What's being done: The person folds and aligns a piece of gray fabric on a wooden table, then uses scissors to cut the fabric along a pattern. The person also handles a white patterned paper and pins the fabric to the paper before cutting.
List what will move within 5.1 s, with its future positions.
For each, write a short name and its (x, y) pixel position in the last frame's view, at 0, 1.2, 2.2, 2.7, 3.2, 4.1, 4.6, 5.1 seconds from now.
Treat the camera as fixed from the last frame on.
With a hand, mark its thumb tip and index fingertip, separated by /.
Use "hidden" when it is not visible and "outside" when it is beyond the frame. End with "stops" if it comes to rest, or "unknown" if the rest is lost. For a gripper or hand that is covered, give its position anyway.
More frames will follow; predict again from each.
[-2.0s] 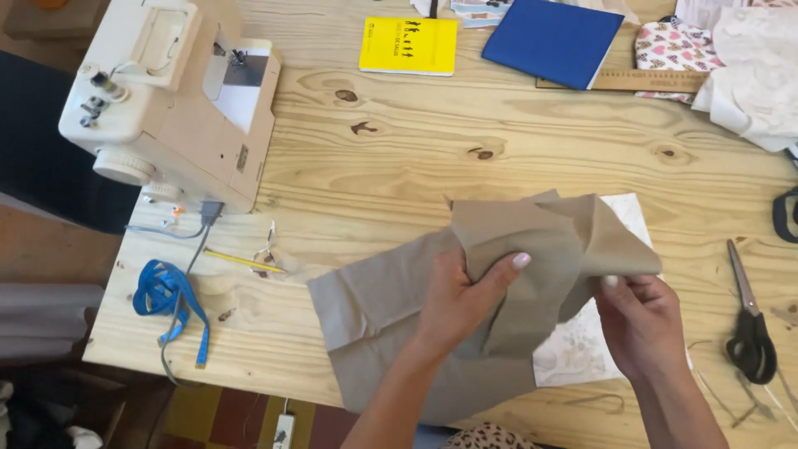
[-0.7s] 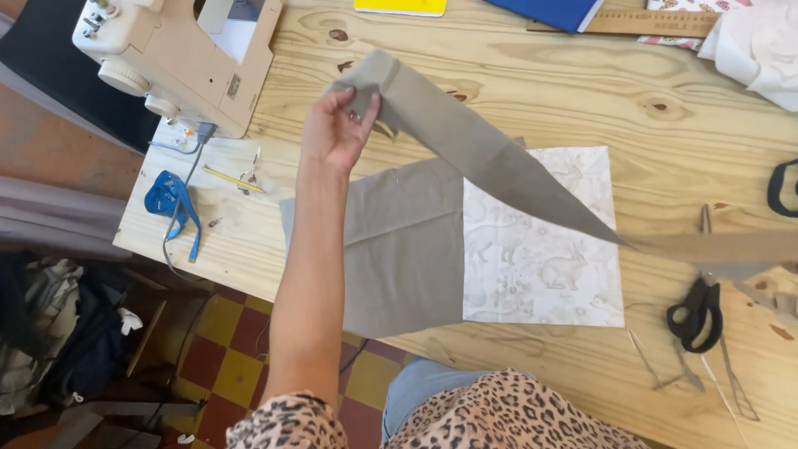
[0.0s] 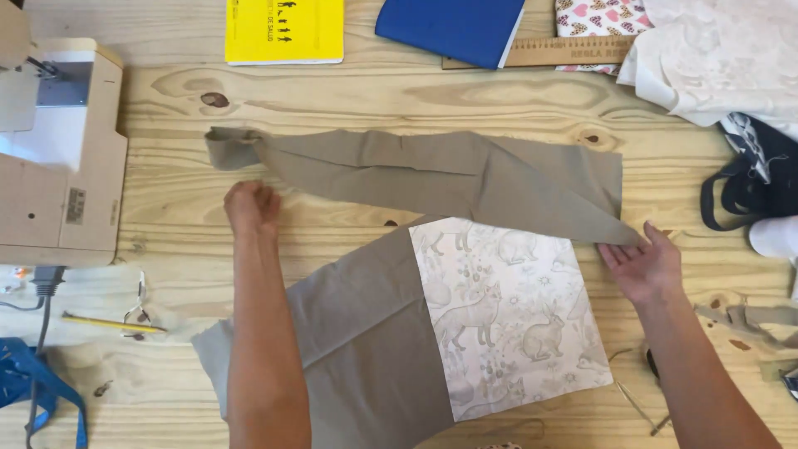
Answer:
long gray fabric strip: (455, 177) (438, 374) (448, 376) (461, 378) (465, 396) (557, 260) (562, 267) (556, 261)
left hand: (259, 180)/(244, 193) outside (389, 409)/(376, 398) (426, 414)/(417, 381) outside (627, 185)/(621, 169) (548, 384)/(516, 346) (563, 431)/(539, 416)
right hand: (645, 222)/(630, 226) (621, 361)/(629, 341) (636, 395)/(644, 386) (652, 376)/(657, 384) (670, 411)/(660, 386) outside/(621, 430) (645, 434)/(654, 427) (678, 366)/(700, 345)

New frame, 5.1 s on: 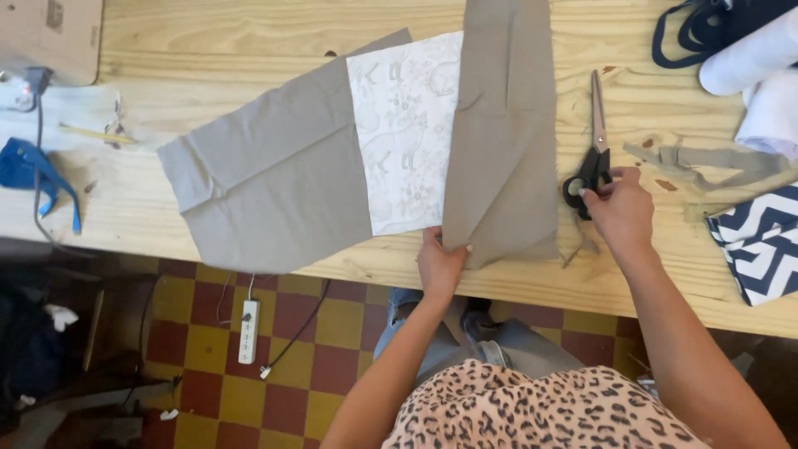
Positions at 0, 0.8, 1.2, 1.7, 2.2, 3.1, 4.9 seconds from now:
long gray fabric strip: (505, 118) (513, 87) (513, 87) (513, 87) (461, 109) (497, 132) (503, 140)
white animal-patterned sheet: (409, 135) (419, 137) (414, 134) (295, 131) (301, 126) stops
black-handled scissors: (597, 152) (620, 155) stops
left hand: (466, 246)/(448, 236) (375, 163)/(364, 151) (378, 118)/(378, 113) (246, 148)/(227, 136) (404, 190)/(400, 185) (501, 202)/(506, 174) outside
right hand: (586, 194)/(614, 175) (536, 235)/(547, 214) (508, 196)/(558, 170) (489, 180)/(511, 177) (455, 183)/(460, 180) (545, 289)/(544, 291) (552, 310)/(556, 311)

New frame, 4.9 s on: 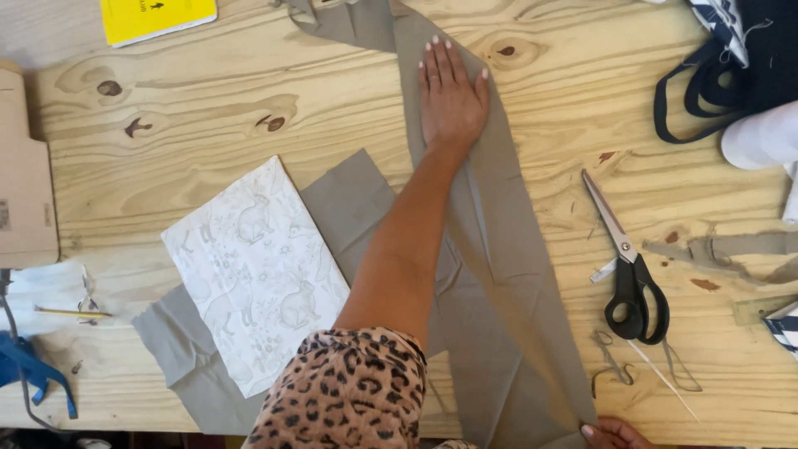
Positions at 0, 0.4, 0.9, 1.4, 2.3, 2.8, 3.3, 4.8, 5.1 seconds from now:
long gray fabric strip: (493, 218) (488, 252) (483, 212) (473, 222) (478, 232) (474, 237) (492, 272) (475, 270) (490, 275)
left hand: (484, 75)/(446, 45) (516, 192)/(477, 151) (568, 335)/(545, 287) (562, 331)/(537, 287) (550, 328)/(531, 287) outside/(581, 399) outside outside/(496, 421) (501, 438)/(487, 426)
right hand: (586, 423)/(590, 422) (582, 421)/(587, 418) (486, 305)/(495, 259) (422, 188)/(446, 135) (419, 180)/(441, 129) (477, 330)/(484, 280) outside/(520, 423) (731, 325)/(720, 307) (627, 314)/(622, 252)

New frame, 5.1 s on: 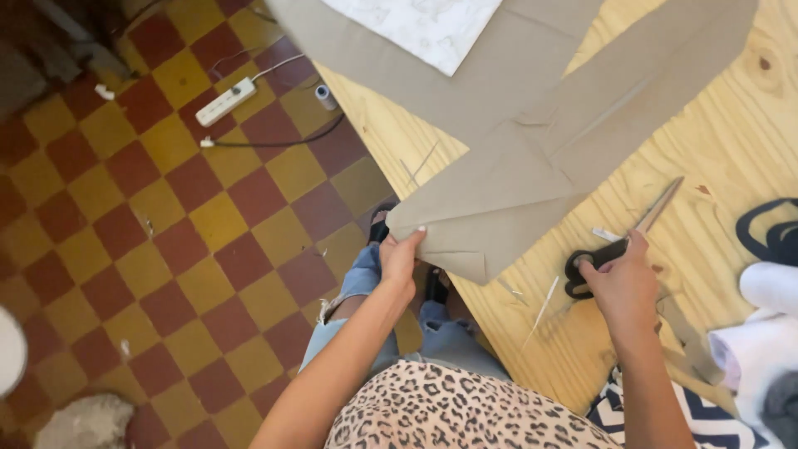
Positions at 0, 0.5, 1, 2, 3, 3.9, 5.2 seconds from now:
long gray fabric strip: (580, 131) (573, 148) (566, 149) (509, 201) (500, 207) (500, 211) (699, 178)
black-handled scissors: (620, 247) (633, 250) (640, 251) (620, 301) (549, 265) (555, 267) hidden
left hand: (421, 228)/(412, 221) (438, 274)/(432, 231) (457, 285)/(445, 245) (392, 321)/(364, 268) (382, 324)/(351, 274) (381, 324)/(349, 275) (530, 362)/(640, 294)
right hand: (584, 263)/(635, 234) (607, 280)/(652, 249) (615, 285)/(653, 249) (657, 323)/(602, 321) (556, 298)/(542, 291) (566, 298)/(551, 293) unknown

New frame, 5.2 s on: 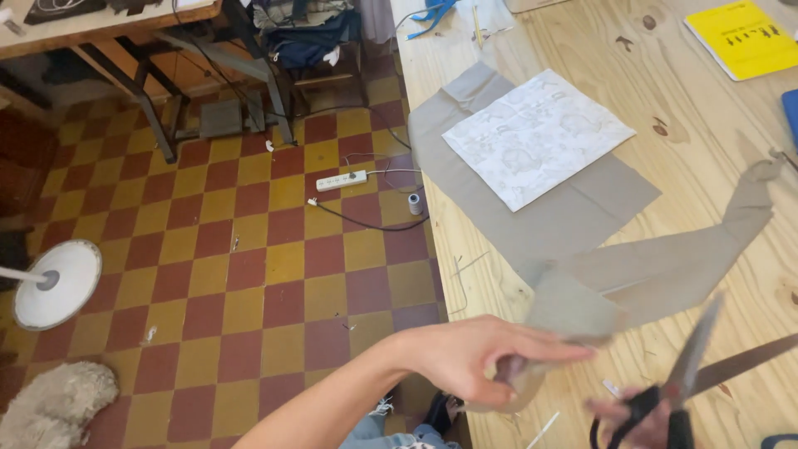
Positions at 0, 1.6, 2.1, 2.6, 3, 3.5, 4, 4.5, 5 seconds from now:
long gray fabric strip: (630, 281) (562, 118) (564, 141) (567, 160) (589, 224) (526, 169) (524, 175) (528, 175) (541, 181)
black-handled scissors: hidden hidden hidden hidden hidden (570, 147) (560, 157) (565, 153) (574, 177)
left hand: (493, 387)/(582, 351) (569, 109)/(585, 78) unknown

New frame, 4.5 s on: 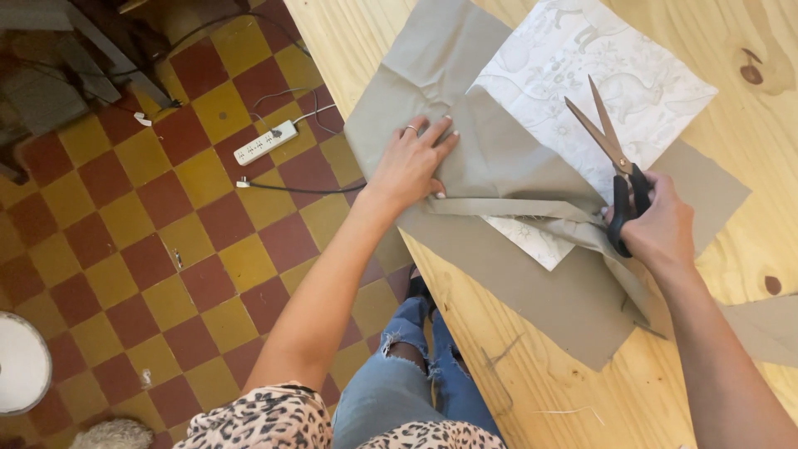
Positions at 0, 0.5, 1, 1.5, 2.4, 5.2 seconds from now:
long gray fabric strip: (567, 212) (596, 232) (608, 242) (602, 289) (602, 297) (585, 241)
black-handled scissors: (625, 172) (653, 241) (705, 236) (677, 310) (678, 439) outside
left hand: (439, 197)/(454, 134) (439, 205)/(463, 127) (443, 205)/(463, 124) (440, 207)/(464, 123) (580, 215)/(599, 225) (448, 138)/(465, 131)
right hand: (608, 209)/(638, 175) (628, 277)/(675, 247) (717, 297)/(744, 249) (674, 362)/(710, 323) outside (672, 297)/(690, 310)

